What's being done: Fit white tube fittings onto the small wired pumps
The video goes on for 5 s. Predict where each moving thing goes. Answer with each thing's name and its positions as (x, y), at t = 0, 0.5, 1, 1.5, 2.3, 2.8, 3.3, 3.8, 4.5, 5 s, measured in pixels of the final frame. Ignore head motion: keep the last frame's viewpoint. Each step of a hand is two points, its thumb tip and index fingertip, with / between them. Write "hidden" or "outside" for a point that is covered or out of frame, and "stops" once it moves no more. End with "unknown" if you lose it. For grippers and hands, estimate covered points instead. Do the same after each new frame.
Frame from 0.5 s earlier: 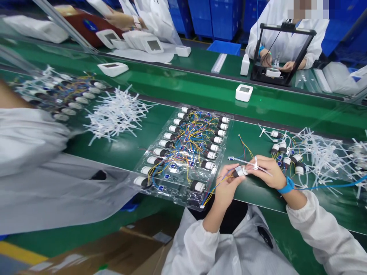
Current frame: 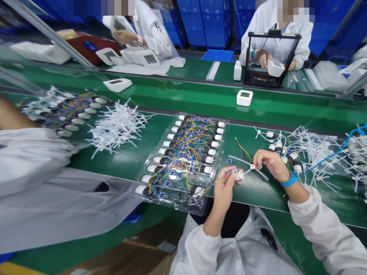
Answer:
white tube fitting: (252, 167) (252, 170) hidden hidden hidden hidden hidden hidden (257, 172) (253, 168)
left hand: (237, 173)/(235, 169) (240, 174)/(239, 169) (237, 174)/(237, 168) (238, 174)/(239, 170) (242, 176)/(243, 173) (243, 177)/(244, 173) (243, 177)/(244, 173) (243, 178)/(243, 176) (235, 177)/(232, 171) (232, 175)/(231, 167)
right hand: (269, 162)/(257, 168) (246, 166)/(241, 164) (245, 168)/(243, 169) (244, 170)/(244, 171) (243, 173)/(248, 173) (244, 174)/(248, 175) (245, 173)/(245, 173) (246, 174)/(245, 177) (261, 154)/(251, 158) (252, 160)/(244, 159)

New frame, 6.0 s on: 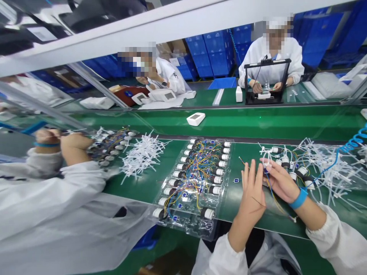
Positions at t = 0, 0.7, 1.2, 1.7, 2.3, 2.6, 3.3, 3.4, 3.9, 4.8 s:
small black and white wired pump: (265, 165) (261, 171) (248, 166) stops
white tube fitting: (268, 154) (257, 156) (238, 155) stops
small black and white wired pump: hidden (258, 207) (250, 219) (260, 221) (256, 218) (263, 212) (265, 214) (264, 212) (261, 205) (257, 204)
left hand: (259, 185)/(259, 163) (249, 212)/(255, 209) (243, 210)/(246, 210) (250, 206)/(252, 204) (250, 204)/(253, 199) (258, 231)/(262, 227) (264, 214)/(266, 213) (261, 213)/(263, 211) (254, 205)/(254, 200) (252, 200)/(253, 195)
right hand: (265, 166)/(261, 161) (257, 174)/(256, 164) (255, 175)/(249, 171) (263, 214)/(254, 205) (254, 221)/(251, 207) (261, 217)/(256, 198) (263, 219)/(258, 192) (261, 218)/(257, 198) (277, 206)/(273, 195) (346, 207)/(343, 206)

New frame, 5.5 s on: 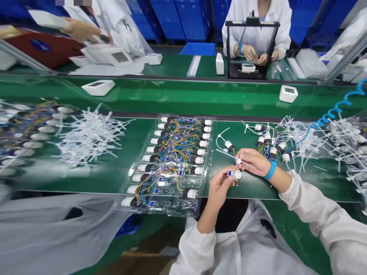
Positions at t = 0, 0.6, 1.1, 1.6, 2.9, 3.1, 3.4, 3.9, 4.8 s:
small black and white wired pump: (237, 175) (235, 171) (230, 169) stops
left hand: (232, 176)/(235, 172) (231, 172)/(233, 168) (226, 168)/(228, 166) (226, 168)/(228, 165) (229, 169)/(231, 166) (229, 168)/(230, 166) (229, 169)/(230, 167) (228, 169)/(230, 168) (225, 168)/(228, 168)
right hand: (239, 157)/(236, 160) (233, 163)/(230, 163) (233, 165)/(233, 164) (233, 165)/(235, 164) (235, 168)/(234, 169) (236, 166)/(232, 167) (236, 168)/(231, 169) (236, 170)/(233, 169) (254, 171)/(240, 154)

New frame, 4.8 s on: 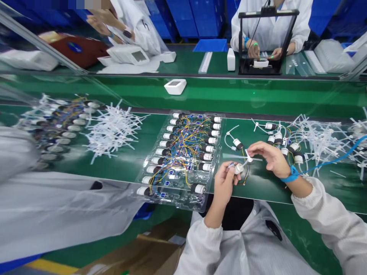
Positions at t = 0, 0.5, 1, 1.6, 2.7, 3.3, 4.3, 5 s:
small black and white wired pump: (239, 169) (243, 172) (243, 172) (242, 173) stops
white tube fitting: (249, 159) (255, 165) (256, 168) hidden hidden hidden hidden hidden
left hand: (233, 166)/(236, 166) (238, 168)/(241, 166) (238, 170)/(238, 164) (238, 170)/(239, 166) (240, 171)/(241, 168) stops
right hand: (264, 172)/(249, 152) (250, 159)/(242, 153) (245, 164)/(241, 166) (243, 167)/(241, 167) (242, 169)/(242, 171) stops

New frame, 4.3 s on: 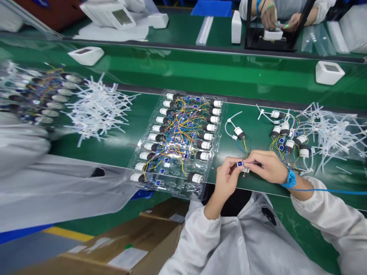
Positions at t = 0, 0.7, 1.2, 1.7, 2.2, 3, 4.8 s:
small black and white wired pump: (245, 169) (245, 168) (243, 162) (253, 133) (249, 134) stops
white tube fitting: hidden hidden (263, 157) (252, 115) (247, 119) stops
small black and white wired pump: (195, 178) (195, 178) (195, 178) (195, 178) (195, 178) (195, 178) (251, 168)
left hand: (243, 165)/(242, 164) (243, 165)/(243, 163) (238, 157)/(238, 152) (262, 137)/(243, 124) (257, 184)/(267, 163) (158, 156)/(164, 156) (191, 231)/(201, 227)
right hand: (245, 165)/(245, 167) (245, 164)/(244, 165) (269, 136)/(253, 144) (263, 134)/(256, 129) (261, 135)/(257, 128) (261, 137)/(258, 134) (246, 181)/(238, 175)

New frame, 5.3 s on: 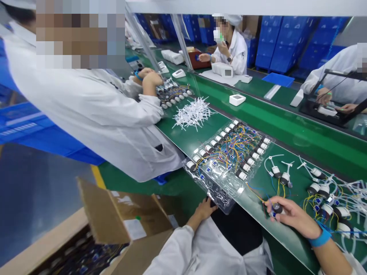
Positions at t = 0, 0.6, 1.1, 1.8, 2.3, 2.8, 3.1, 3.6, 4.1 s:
small black and white wired pump: (276, 209) (275, 208) (275, 207) (269, 207) (265, 207) (258, 194) (257, 198) (262, 206) (259, 202)
right hand: (273, 216)/(265, 208) (274, 213)/(264, 206) (275, 214)/(264, 205) (271, 220)/(263, 208) (269, 215)/(263, 188) (268, 206)/(267, 188) (271, 206)/(269, 194) (324, 186)/(317, 181) outside

